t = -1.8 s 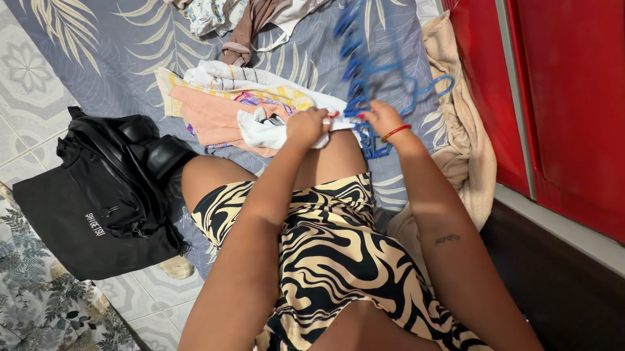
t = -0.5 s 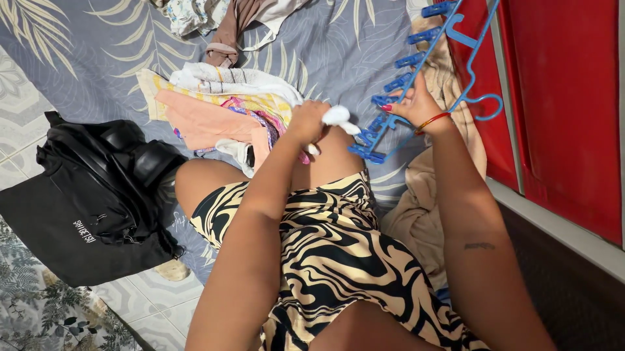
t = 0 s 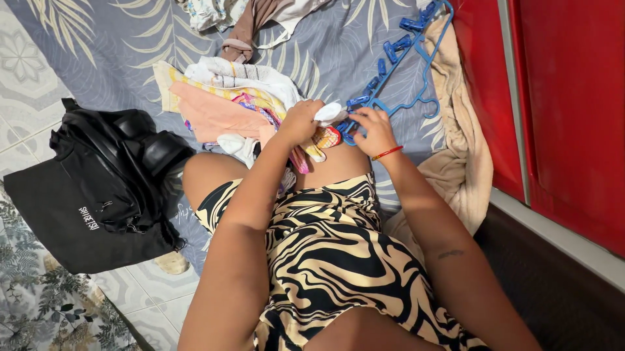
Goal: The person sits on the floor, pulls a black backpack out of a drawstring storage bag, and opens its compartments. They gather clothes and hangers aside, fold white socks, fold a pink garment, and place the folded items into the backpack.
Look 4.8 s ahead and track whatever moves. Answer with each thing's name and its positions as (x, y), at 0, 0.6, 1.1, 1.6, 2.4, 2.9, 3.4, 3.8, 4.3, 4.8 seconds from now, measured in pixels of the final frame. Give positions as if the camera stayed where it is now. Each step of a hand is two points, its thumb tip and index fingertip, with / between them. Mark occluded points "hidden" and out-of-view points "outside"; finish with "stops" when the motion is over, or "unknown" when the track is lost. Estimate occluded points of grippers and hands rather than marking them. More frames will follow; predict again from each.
blue clip hanger: (400, 73) (405, 75) (433, 81) (302, 93) outside (39, 4) hidden hidden hidden hidden
pile of pink, yellow and patterned cloths: (234, 112) (234, 112) (236, 124) (240, 127) (240, 127) (229, 120) (222, 109) (271, 93) (253, 93) (280, 75)
small white cloth: (328, 113) (275, 87) (258, 100) stops
white sock with gray and black sole: (241, 148) (241, 148) (241, 148) (241, 148) (241, 148) (241, 148) (169, 184) (221, 173) (250, 151) (204, 114)
white sock with gray and black sole: hidden hidden hidden hidden hidden hidden hidden (273, 152) (280, 143) (225, 114)
left hand: (317, 123)/(322, 110) (259, 103)/(260, 85) (294, 130)/(253, 131) (233, 91)/(203, 70) (50, 36)/(55, 25) (187, 98)/(191, 93) (234, 138)/(224, 130) (279, 160)/(258, 146) (283, 153)/(279, 141) (230, 113)/(216, 107)
right hand: (358, 134)/(353, 115) (364, 131)/(366, 126) (412, 141)/(420, 140) (405, 131)/(398, 117) (222, 47)/(226, 22) (275, 132)/(269, 108) (294, 122)/(294, 115) (355, 88)/(354, 71) (290, 134)/(269, 101) (322, 57)/(325, 54)

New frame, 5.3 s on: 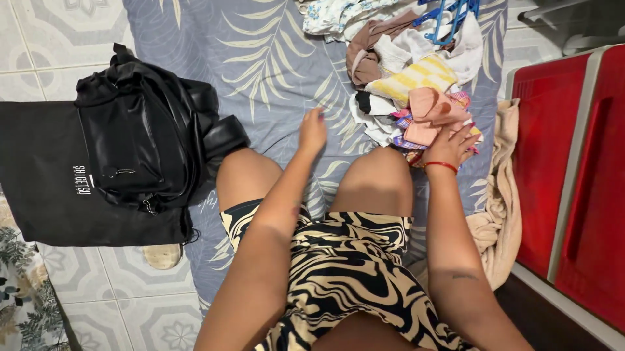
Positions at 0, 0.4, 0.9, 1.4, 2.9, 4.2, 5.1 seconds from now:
pile of pink, yellow and patterned cloths: (433, 109) (413, 129) stops
white sock with gray and black sole: (371, 109) (365, 100) (317, 154) (306, 153) (278, 126) stops
white sock with gray and black sole: (374, 121) (366, 110) (309, 164) (309, 165) (287, 135) (278, 158) (288, 187)
white sock with pale gray foot: hidden hidden (271, 180) (288, 223) (247, 207) stops
left hand: (320, 117)/(321, 107) (289, 159)/(291, 150) (302, 167)/(291, 140) (301, 158)/(305, 149) (258, 149)/(256, 139) (282, 176)/(288, 162) (274, 185)/(272, 173)
right hand: (435, 145)/(452, 125) (374, 116)/(389, 97) (339, 164)/(338, 148) (328, 168)/(340, 148) (331, 135)/(333, 125) (297, 176)/(298, 173) (299, 197)/(303, 174)

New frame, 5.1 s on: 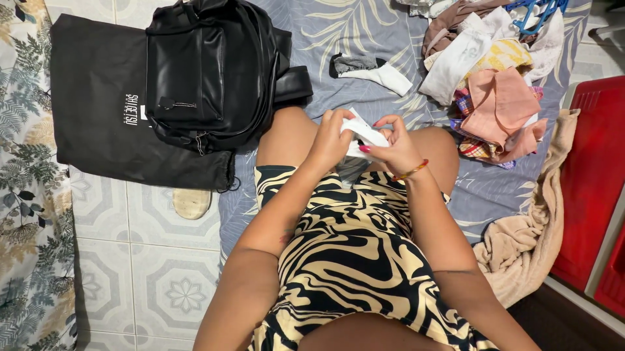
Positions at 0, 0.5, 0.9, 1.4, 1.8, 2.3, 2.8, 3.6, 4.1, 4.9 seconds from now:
white sock with gray and black sole: (371, 71) (371, 71) (371, 71) (371, 71) (371, 71) (371, 71) (371, 71) (371, 71) (375, 76) (368, 89)
white sock with gray and black sole: (361, 135) (377, 146) (377, 152) (364, 150) (372, 166) (369, 157) (358, 133) (370, 117) (372, 92) (364, 98)
left hand: (349, 129)/(351, 116) (368, 153)/(367, 143) (369, 156)/(365, 151) (357, 133)/(366, 137) (377, 132)/(381, 135) (360, 137)/(360, 137) (297, 95)/(303, 98) (330, 98)/(333, 96) (327, 92)/(334, 87) (351, 107)/(359, 99)
right hand: (369, 147)/(379, 125) (390, 142)/(388, 138) (385, 159)/(381, 149) (380, 149)/(375, 138) (393, 178)/(363, 158) (400, 144)/(362, 142) (409, 153)/(409, 145) (401, 130)/(405, 110) (404, 118)/(400, 109) (366, 115)/(360, 93)

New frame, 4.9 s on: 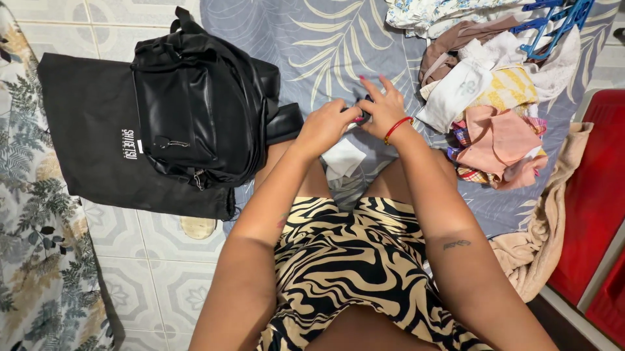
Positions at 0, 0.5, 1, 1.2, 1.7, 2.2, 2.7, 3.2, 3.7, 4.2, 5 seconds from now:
white sock with gray and black sole: (361, 111) (330, 206) (330, 231) (331, 236) (332, 255) (327, 229) (331, 248) (308, 249) (332, 224) (327, 215) (333, 246)
white sock with gray and black sole: (361, 111) (345, 165) (350, 170) (352, 169) (361, 178) (357, 172) (364, 176) (340, 161) (354, 155) (348, 154) (356, 178)
left hand: (347, 122)/(355, 114) (339, 168)/(345, 149) (339, 173)/(342, 169) (338, 177)/(338, 167) (335, 199)/(323, 187) (309, 171)/(314, 169) (345, 199)/(325, 170) (336, 175)/(323, 137) (344, 196)/(320, 143) (342, 180)/(327, 148) (331, 176)/(316, 131)
right hand: (365, 126)/(357, 104) (343, 173)/(347, 152) (356, 181)/(351, 168) (354, 184)/(353, 167) (383, 162)/(376, 153) (405, 153)/(389, 143) (391, 162)/(389, 150) (376, 204)/(365, 193) (371, 182)/(368, 171) (376, 186)/(376, 169) (370, 198)/(384, 165)

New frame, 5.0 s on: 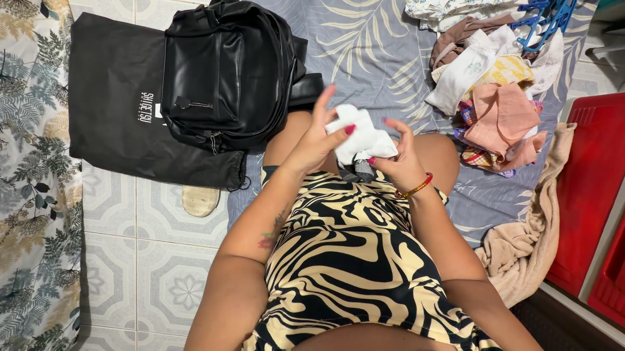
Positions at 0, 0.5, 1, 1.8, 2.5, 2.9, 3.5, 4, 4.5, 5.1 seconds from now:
white sock with gray and black sole: (363, 138) (365, 150) (367, 138) (356, 147) (367, 134) (366, 134) (369, 133) (371, 150) (370, 138) (368, 150)
white sock with gray and black sole: (363, 138) (365, 150) (367, 138) (356, 147) (367, 134) (366, 134) (369, 133) (371, 150) (370, 138) (368, 150)
left hand: (344, 128)/(331, 93) (355, 139)/(356, 111) (336, 125)/(339, 109) (348, 133)/(352, 133) (356, 152)/(358, 135) (349, 149)/(354, 130) (353, 140)/(358, 140) (363, 153)/(368, 154) (346, 135)/(350, 133) (352, 120)/(352, 118)
right hand: (373, 161)/(388, 131) (378, 158)/(375, 129) (386, 144)/(382, 134) (366, 158)/(361, 130) (365, 146)/(372, 123) (367, 144)/(382, 127) (376, 143)/(394, 131) (365, 164)/(380, 138) (387, 143)/(392, 137) (377, 143)/(361, 134)

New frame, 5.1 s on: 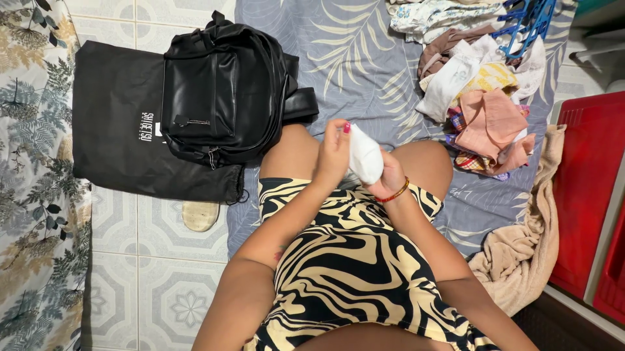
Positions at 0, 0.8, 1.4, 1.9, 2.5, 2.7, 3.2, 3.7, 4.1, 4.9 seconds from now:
white sock with gray and black sole: (364, 156) (341, 134) (310, 122) (314, 104) (248, 90) (250, 88) hidden hidden hidden hidden
white sock with gray and black sole: (364, 156) (341, 134) (310, 122) (314, 104) (248, 90) (250, 88) hidden hidden hidden hidden
white sock with pale gray foot: (345, 153) (345, 153) (345, 153) (345, 153) (345, 153) (345, 153) (345, 153) (345, 153) (345, 153) (367, 130)
black backpack: (229, 94) (229, 94) (229, 94) (212, 83) (211, 86) (206, 89) (223, 91) (246, 100) (227, 86) (227, 86)
left hand: (347, 127)/(347, 125) (330, 132)/(320, 117) (312, 122)/(306, 117) (280, 99)/(256, 81) (118, 108)/(111, 106) (106, 113)/(95, 108) (137, 108)/(129, 99) (252, 104)/(247, 88) (322, 119)/(318, 102) (365, 116)/(364, 113)
right hand: (373, 149)/(357, 141) (354, 125)/(353, 122) (324, 128)/(325, 112) (319, 110)/(321, 101) (250, 95)/(255, 82) (251, 90)/(259, 83) (219, 86)/(228, 69) (366, 130)/(365, 119) (363, 148)/(364, 135) (428, 104)/(443, 96)

